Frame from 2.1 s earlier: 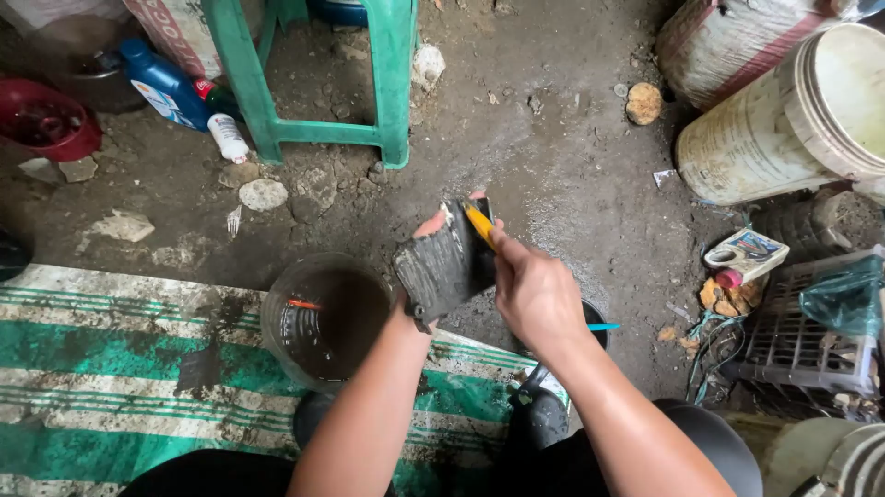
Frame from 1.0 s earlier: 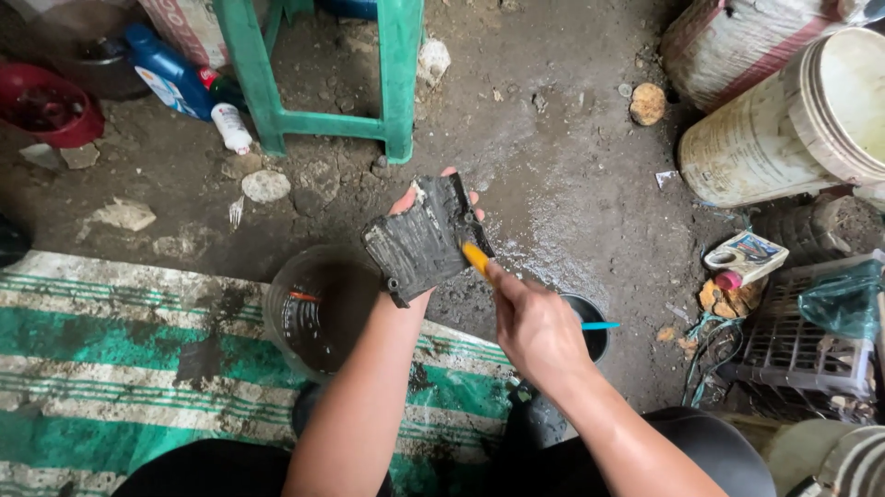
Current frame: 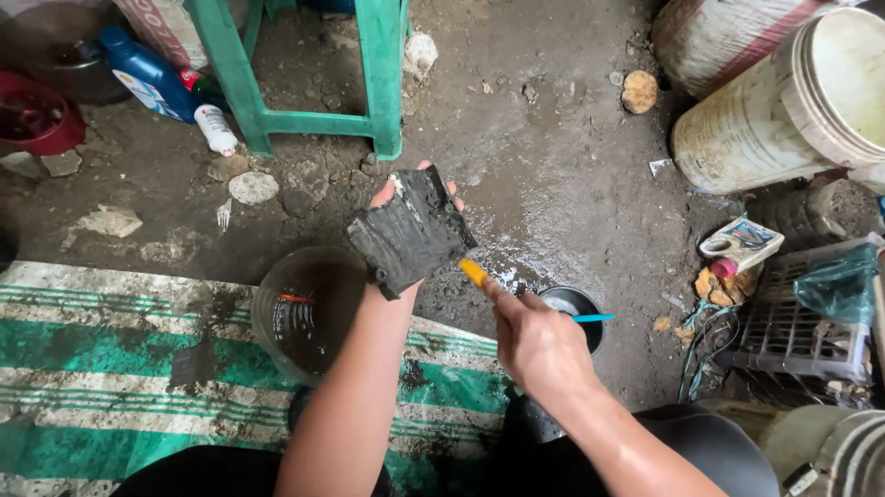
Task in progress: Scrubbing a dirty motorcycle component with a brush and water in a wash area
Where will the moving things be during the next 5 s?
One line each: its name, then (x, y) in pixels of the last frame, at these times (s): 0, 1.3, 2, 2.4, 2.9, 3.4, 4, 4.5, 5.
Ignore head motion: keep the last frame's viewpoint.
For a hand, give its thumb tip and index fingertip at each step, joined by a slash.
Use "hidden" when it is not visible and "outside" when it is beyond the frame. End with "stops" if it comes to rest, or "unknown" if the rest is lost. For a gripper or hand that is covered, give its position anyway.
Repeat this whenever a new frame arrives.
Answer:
grimy metal motorcycle cover: (411, 232) (410, 233) (402, 226) (447, 267) (426, 238) (383, 221) (414, 234) (423, 243) (422, 247)
yellow-handled brush: (474, 273) (472, 263) (459, 239) (504, 271) (493, 249) (473, 236) (453, 222) (466, 215) (466, 235)
left hand: (394, 180)/(428, 160) (395, 184)/(432, 163) (382, 175)/(412, 159) (456, 221)/(435, 190) (417, 178)/(398, 160) (360, 165)/(405, 157) (392, 180)/(436, 160) (413, 189)/(448, 166) (411, 193)/(449, 172)
right hand: (501, 312)/(487, 288) (493, 299)/(479, 281) (481, 281)/(469, 249) (519, 303)/(505, 283) (509, 285)/(504, 247) (498, 271)/(484, 244) (480, 264)/(464, 238) (487, 259)/(475, 237) (491, 274)/(479, 254)

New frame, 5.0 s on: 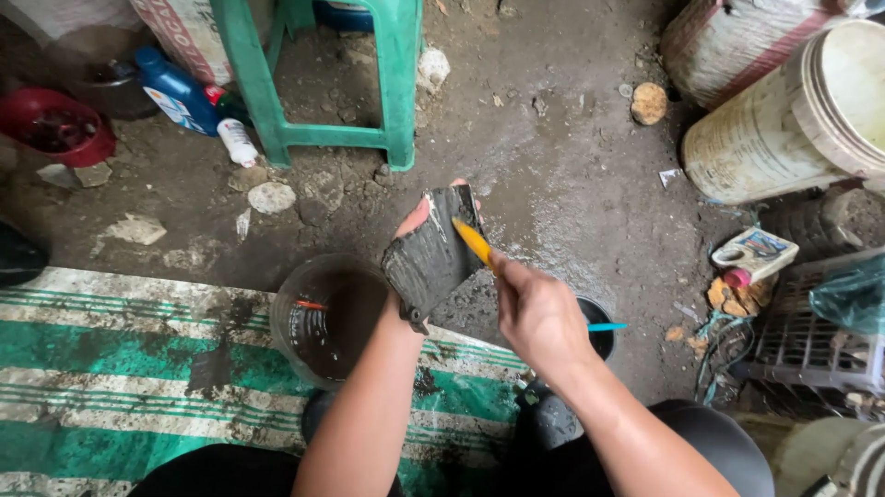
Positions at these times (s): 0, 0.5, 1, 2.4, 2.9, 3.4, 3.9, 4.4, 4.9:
grimy metal motorcycle cover: (431, 255) (434, 256) (432, 259) (446, 273) (447, 257) (446, 257) (448, 257) (450, 249) (462, 267)
yellow-handled brush: (474, 243) (478, 223) (475, 248) (479, 219) (477, 251) (474, 248) (465, 232) (478, 253) (475, 235)
left hand: (420, 203)/(458, 182) (434, 203)/(468, 182) (430, 205)/(466, 185) (442, 218)/(485, 202) (435, 207)/(464, 189) (439, 200)/(459, 191) (447, 206)/(460, 212) (445, 198)/(459, 210) (457, 208)/(468, 213)
right hand: (498, 281)/(486, 262) (501, 261)/(490, 240) (506, 286)/(489, 270) (501, 256)/(491, 238) (502, 291)/(493, 271) (499, 285)/(488, 265) (493, 285)/(479, 249) (501, 293)/(487, 270) (502, 288)/(485, 252)

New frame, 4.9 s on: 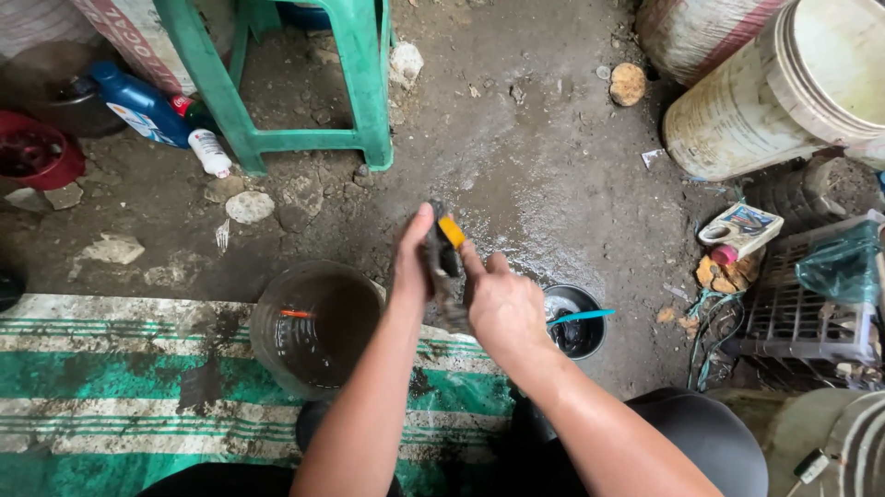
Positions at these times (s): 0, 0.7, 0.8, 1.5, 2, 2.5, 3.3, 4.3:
grimy metal motorcycle cover: (442, 265) (443, 258) (444, 263) (442, 255) (449, 265) (427, 252) (424, 261) (430, 264)
yellow-handled brush: (452, 232) (457, 237) (456, 220) (480, 248) (468, 247) (469, 234) (448, 245) (449, 245)
left hand: (432, 206)/(446, 210) (434, 199)/(437, 197) (432, 202)/(445, 200) (438, 212)/(444, 185) (444, 226)/(445, 192) (417, 214)/(425, 181) (411, 218)/(426, 190) (416, 220)/(430, 192)
right hand: (483, 285)/(464, 248) (489, 285)/(475, 256) (484, 269)/(473, 236) (507, 276)/(494, 258) (493, 285)/(482, 259) (489, 268)/(480, 237) (462, 276)/(453, 253) (467, 276)/(459, 254)

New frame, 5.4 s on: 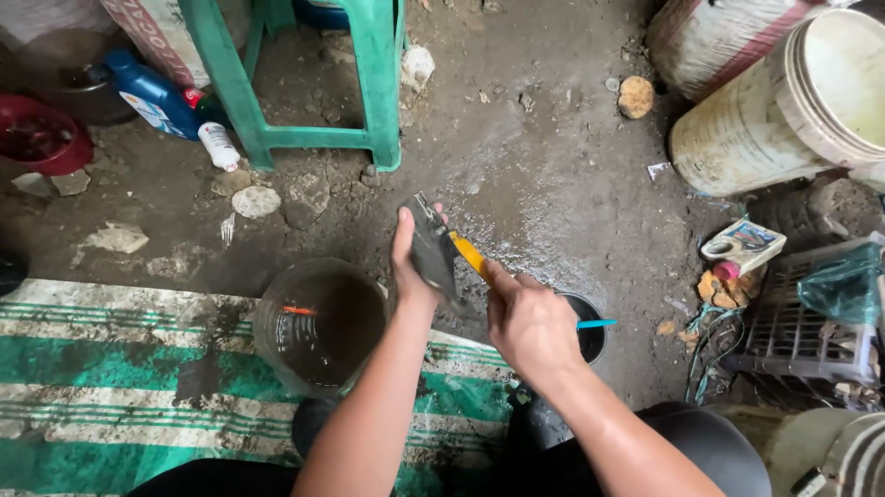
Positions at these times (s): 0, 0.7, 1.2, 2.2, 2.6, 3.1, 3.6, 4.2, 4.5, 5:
grimy metal motorcycle cover: (433, 250) (446, 257) (439, 260) (444, 259) (451, 268) (447, 260) (456, 269) (430, 260) (436, 264) (436, 274)
yellow-handled brush: (469, 254) (464, 243) (463, 253) (469, 237) (465, 213) (474, 246) (470, 217) (495, 251) (490, 252) (520, 206)
left hand: (407, 209)/(431, 204) (437, 227)/(434, 191) (423, 225)/(422, 188) (420, 224)/(442, 213) (437, 213)/(456, 224) (426, 219)/(448, 215) (438, 224)/(459, 226) (422, 202)/(447, 208) (440, 208)/(461, 201) (442, 216)/(465, 213)
right hand: (495, 294)/(486, 270) (490, 283)/(482, 255) (494, 291)/(483, 269) (489, 272)/(481, 246) (487, 253)/(481, 224) (496, 284)/(486, 261) (495, 255)/(484, 229) (515, 285)/(505, 261) (516, 275)/(506, 258) (545, 231)/(539, 215)

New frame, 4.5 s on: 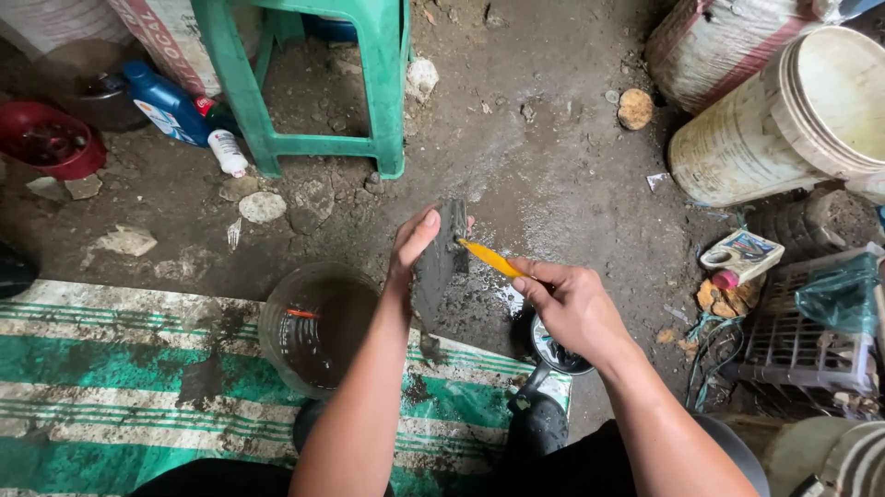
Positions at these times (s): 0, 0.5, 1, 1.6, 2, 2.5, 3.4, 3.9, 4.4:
grimy metal motorcycle cover: (438, 269) (438, 279) (440, 280) (432, 275) (436, 274) (436, 272) (435, 272) (429, 261) (419, 238)
yellow-handled brush: (491, 258) (520, 214) (500, 241) (485, 249) (496, 245) (473, 254) (474, 243) (504, 261) (505, 289)
left hand: (443, 215)/(463, 209) (444, 222)/(467, 220) (467, 217)/(478, 221) (455, 225)/(475, 234) (442, 213)/(462, 223) (434, 213)/(458, 223) (424, 214)/(460, 216) (405, 203)/(450, 216) (382, 177)/(431, 179)
right hand: (516, 281)/(506, 264) (544, 238)/(539, 223) (527, 260)/(519, 249) (508, 274)/(499, 262) (519, 259)/(510, 249) (494, 280)/(485, 271) (494, 266)/(481, 266) (524, 300)/(518, 279) (529, 332)/(521, 298)

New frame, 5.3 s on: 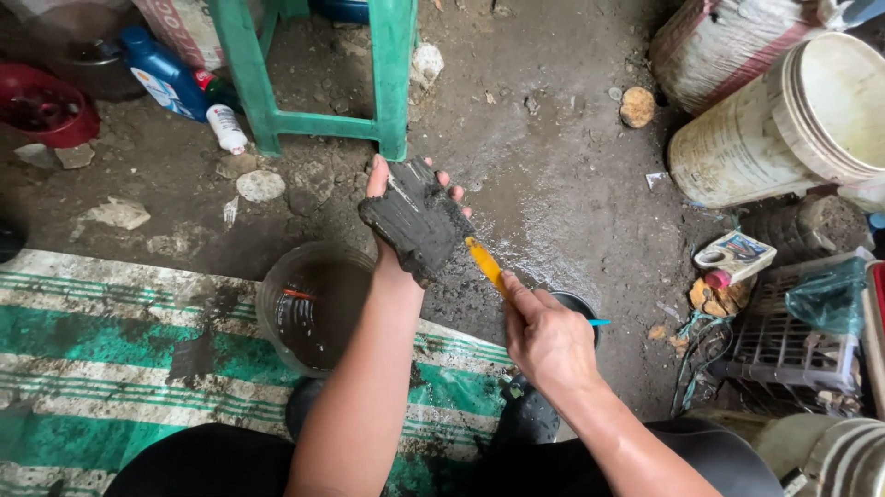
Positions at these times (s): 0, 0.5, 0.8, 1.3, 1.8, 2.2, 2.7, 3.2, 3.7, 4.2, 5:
grimy metal motorcycle cover: (416, 220) (419, 223) (415, 222) (425, 229) (441, 253) (411, 220) (418, 216) (425, 230) (426, 236) (400, 231) (401, 227)
yellow-handled brush: (487, 264) (485, 265) (482, 263) (478, 252) (494, 287) (486, 272) (480, 262) (480, 263) (479, 255) (472, 256) (470, 250)
left hand: (378, 154)/(428, 158) (384, 158)/(433, 167) (382, 162)/(429, 171) (400, 171)/(445, 182) (438, 181)/(417, 183) (380, 168)/(418, 180) (376, 157)/(427, 169) (395, 164)/(436, 178) (397, 179)/(447, 184) (390, 178)/(443, 185) (386, 169)/(441, 172)
right hand: (509, 307)/(502, 276) (504, 302)/(497, 274) (501, 300)/(495, 271) (494, 286)/(489, 260) (510, 315)/(506, 308) (507, 309)/(498, 280) (502, 302)/(494, 271) (503, 305)/(493, 273) (499, 293)/(491, 266) (497, 290)/(485, 267) (497, 290)/(481, 259)

